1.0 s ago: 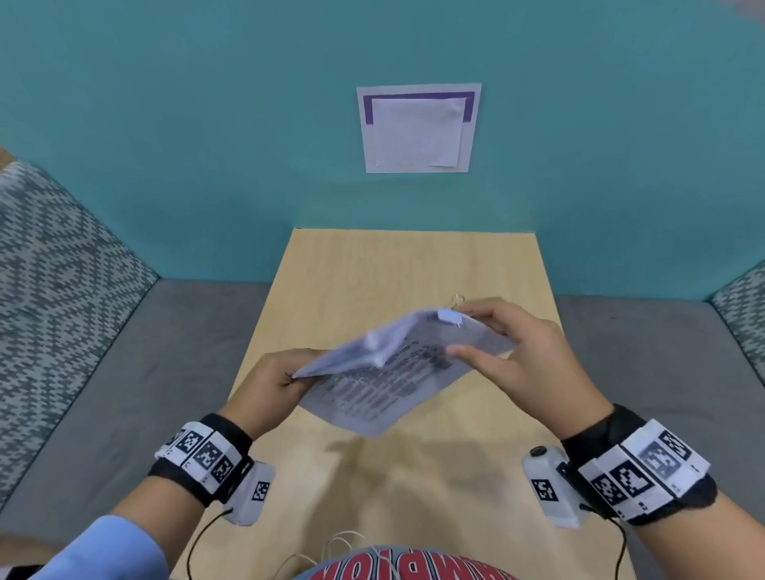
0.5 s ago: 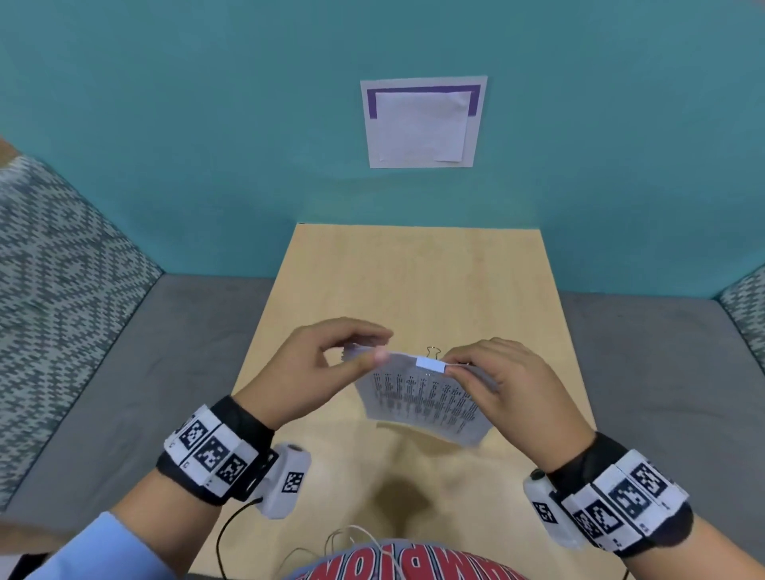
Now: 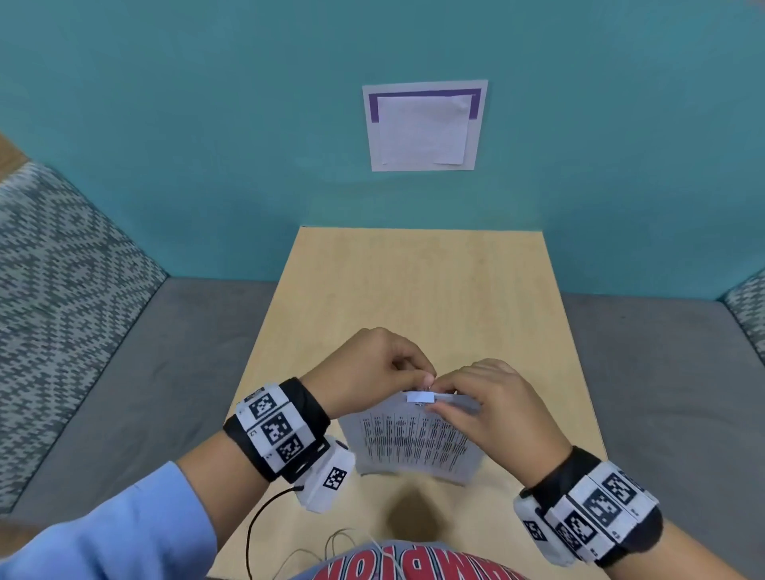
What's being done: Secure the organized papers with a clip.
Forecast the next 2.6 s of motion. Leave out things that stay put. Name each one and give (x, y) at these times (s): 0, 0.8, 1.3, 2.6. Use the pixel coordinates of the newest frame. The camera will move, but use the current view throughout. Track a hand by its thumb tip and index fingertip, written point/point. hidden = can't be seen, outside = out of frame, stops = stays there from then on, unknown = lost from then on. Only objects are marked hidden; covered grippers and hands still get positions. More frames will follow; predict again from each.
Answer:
stack of printed papers: (412, 439) (421, 475) (422, 399) (407, 377)
light blue binder clip: (420, 397) (417, 393) (411, 349) (409, 315)
left hand: (425, 380)/(427, 381) (430, 409)/(412, 403) (402, 358)/(402, 333) (362, 398)/(363, 381)
right hand: (426, 409)/(432, 401) (425, 403)/(431, 399) (481, 382)/(466, 375) (446, 405)/(450, 390)

